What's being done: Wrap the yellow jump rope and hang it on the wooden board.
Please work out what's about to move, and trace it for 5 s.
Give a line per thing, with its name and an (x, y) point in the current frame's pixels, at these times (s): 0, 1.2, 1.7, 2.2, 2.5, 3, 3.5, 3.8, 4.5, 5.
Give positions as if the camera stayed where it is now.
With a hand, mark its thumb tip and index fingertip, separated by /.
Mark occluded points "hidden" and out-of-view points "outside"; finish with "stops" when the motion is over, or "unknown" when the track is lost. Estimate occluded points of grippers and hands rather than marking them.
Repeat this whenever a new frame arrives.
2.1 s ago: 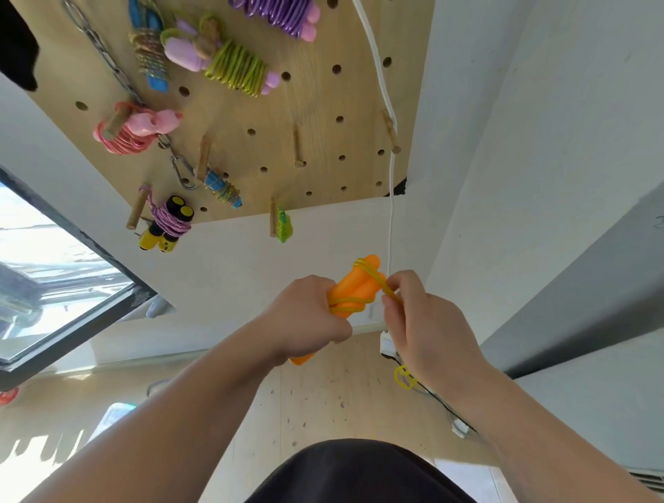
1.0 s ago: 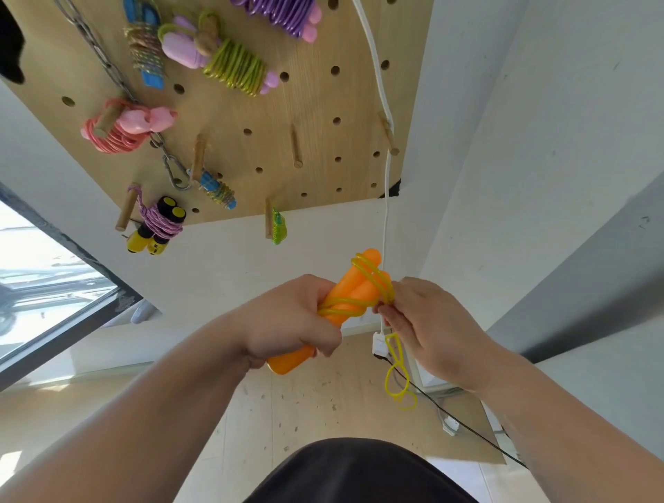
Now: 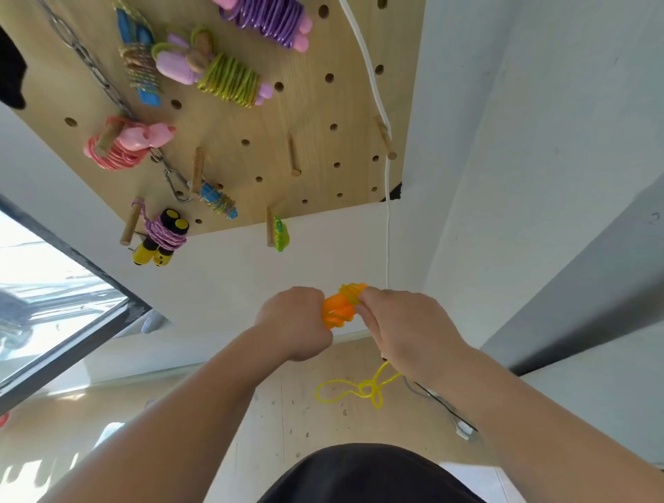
yellow jump rope with orange handles: (340, 306) (332, 291) (332, 295) (346, 318) (365, 290) (354, 297) (361, 282) (343, 280) (361, 291) (375, 259)
left hand: (316, 325)/(316, 320) (334, 333)/(328, 319) (328, 351)/(327, 325) (354, 367)/(371, 364) (374, 313)/(361, 305) (356, 330)/(333, 318) (377, 319)/(354, 305) (361, 313)/(340, 300) (369, 334)/(368, 326) (405, 305)/(365, 279)
right hand: (353, 305)/(364, 310) (387, 279)/(388, 300) (377, 290)/(384, 294) (365, 291)/(354, 288) (382, 268)/(378, 280) (382, 275)/(372, 240) (388, 259)/(412, 214) (400, 268)/(398, 297) (407, 274)/(376, 242) (394, 250)/(380, 247)

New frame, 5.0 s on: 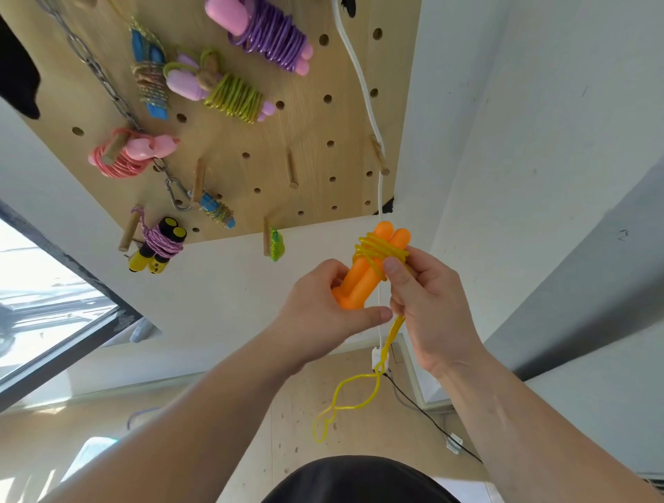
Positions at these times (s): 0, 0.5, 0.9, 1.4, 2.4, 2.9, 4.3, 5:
yellow jump rope with orange handles: (369, 267) (362, 295) (373, 280) (362, 255) (362, 276) (368, 264) (373, 246) (374, 255)
left hand: (397, 310)/(360, 286) (366, 307)/(384, 325) (366, 281)/(366, 282) (345, 294)/(341, 255) (352, 297)/(382, 293) (366, 315)/(339, 266) (366, 298)/(351, 242) (358, 303)/(358, 261)
right hand: (388, 259)/(374, 255) (386, 267)/(368, 257) (391, 255)/(379, 260) (391, 251)/(377, 263) (391, 252)/(376, 259) (388, 248)/(386, 270) (392, 244)/(380, 272) (392, 259)/(377, 259)

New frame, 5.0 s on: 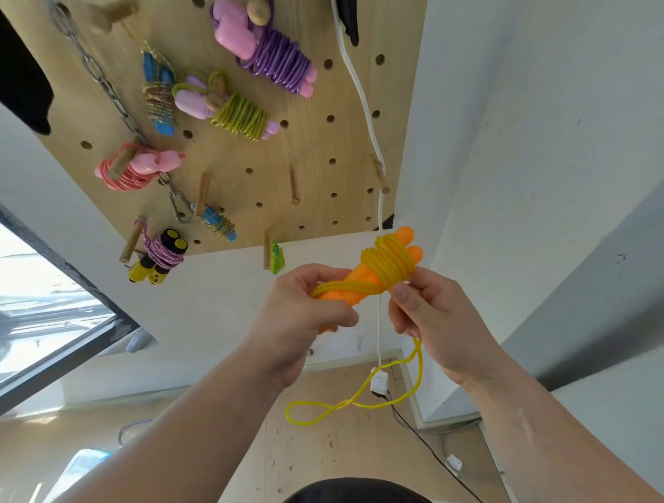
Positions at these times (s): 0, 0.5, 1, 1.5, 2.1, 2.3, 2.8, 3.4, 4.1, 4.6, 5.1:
yellow jump rope with orange handles: (372, 275) (371, 306) (379, 281) (367, 266) (374, 290) (379, 282) (355, 250) (372, 268) (366, 249) (371, 274) (380, 264)
left hand: (356, 323)/(356, 280) (353, 328)/(387, 319) (407, 345)/(362, 264) (371, 308)/(347, 267) (349, 288)/(395, 310) (384, 308)/(352, 269) (365, 303)/(337, 265) (377, 304)/(342, 261) (367, 302)/(345, 276) (343, 283)/(383, 316) (367, 312)/(335, 254)
right hand: (390, 280)/(375, 279) (397, 310)/(381, 300) (392, 263)/(394, 303) (392, 284)/(379, 290) (386, 283)/(382, 292) (386, 275)/(391, 300) (395, 278)/(383, 252) (385, 273)/(381, 262) (394, 264)/(386, 247) (383, 273)/(376, 264) (392, 262)/(379, 265)

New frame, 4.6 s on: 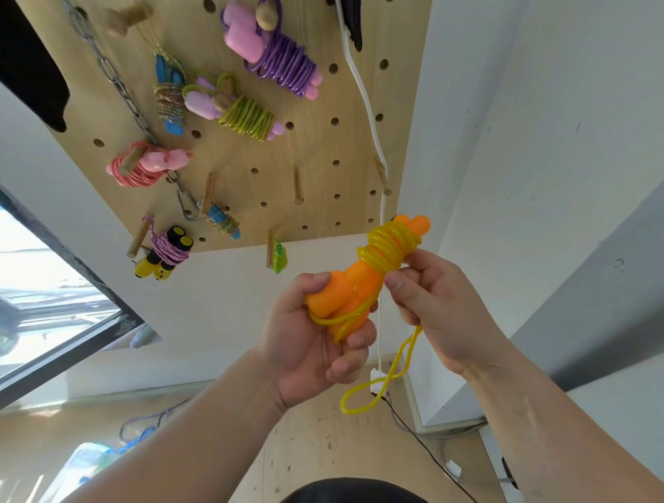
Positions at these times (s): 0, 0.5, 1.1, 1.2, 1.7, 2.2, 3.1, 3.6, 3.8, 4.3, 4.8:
yellow jump rope with orange handles: (368, 271) (378, 262) (366, 252) (361, 245) (364, 270) (378, 259) (371, 262) (359, 233) (364, 239) (365, 254) (391, 250)
left hand: (340, 278)/(380, 312) (365, 309)/(335, 251) (364, 299)/(354, 282) (356, 296)/(368, 287) (344, 268)/(396, 315) (389, 305)/(353, 260) (352, 257)/(335, 262) (368, 287)/(336, 257) (358, 279)/(348, 276) (334, 258)/(387, 287) (375, 273)/(348, 263)
right hand: (380, 270)/(374, 261) (389, 260)/(377, 263) (384, 268)/(365, 249) (384, 273)/(369, 251) (382, 268)/(381, 293) (398, 256)/(401, 294) (379, 266)/(370, 284) (381, 258)/(362, 242) (377, 260)/(364, 248) (378, 255)/(402, 224) (388, 248)/(397, 277)

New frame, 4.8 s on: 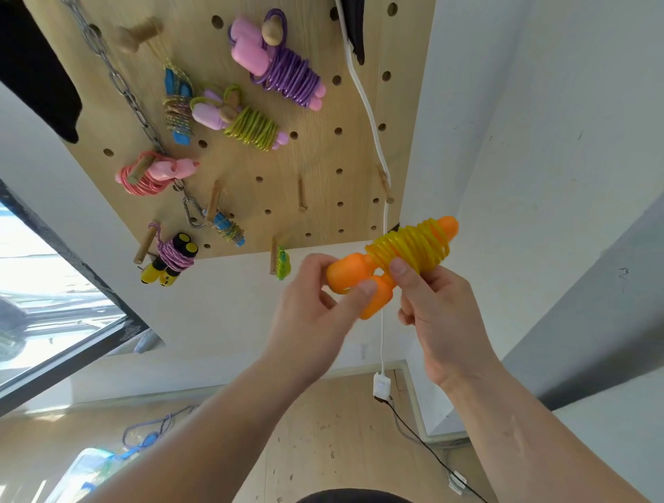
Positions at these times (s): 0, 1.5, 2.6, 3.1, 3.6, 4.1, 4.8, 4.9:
yellow jump rope with orange handles: (392, 259) (373, 289) (339, 338) (336, 323) (336, 329) (338, 345) stops
left hand: (377, 282)/(350, 272) (351, 270)/(358, 316) (360, 327)/(359, 301) (391, 347)/(354, 287) (362, 313)/(352, 287) (369, 343)/(363, 295) (347, 298)/(357, 307) (345, 292)/(354, 306)
right hand: (390, 257)/(399, 286) (381, 307)/(380, 283) (374, 331)/(367, 323) (366, 306)/(359, 312) (389, 268)/(386, 299) (385, 292)/(371, 302) (354, 313)/(358, 307) (350, 316)/(361, 300)

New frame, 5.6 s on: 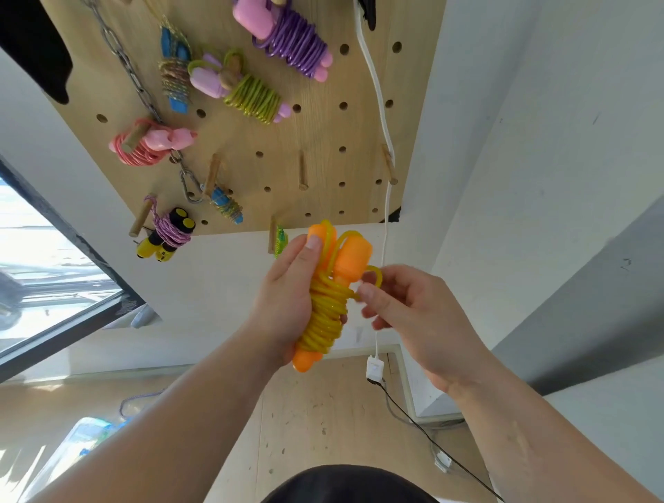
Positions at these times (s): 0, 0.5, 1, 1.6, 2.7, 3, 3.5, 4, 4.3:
yellow jump rope with orange handles: (329, 294) (350, 296) (335, 276) (297, 236) (301, 192) (299, 189) (299, 189) hidden hidden
left hand: (316, 237)/(336, 249) (364, 252)/(356, 255) (316, 247)/(307, 245) (276, 205)/(272, 194) (288, 168)/(283, 171) (263, 204)/(257, 200) (129, 349)/(120, 344) (39, 416)/(31, 413) (67, 423)/(61, 421)
right hand: (357, 288)/(358, 283) (377, 267)/(377, 280) (358, 244)/(346, 251) (308, 202)/(296, 202) (308, 153)/(312, 160) (323, 180)/(316, 183) (238, 289)/(241, 293) (109, 381)/(124, 380) (118, 384)/(132, 382)

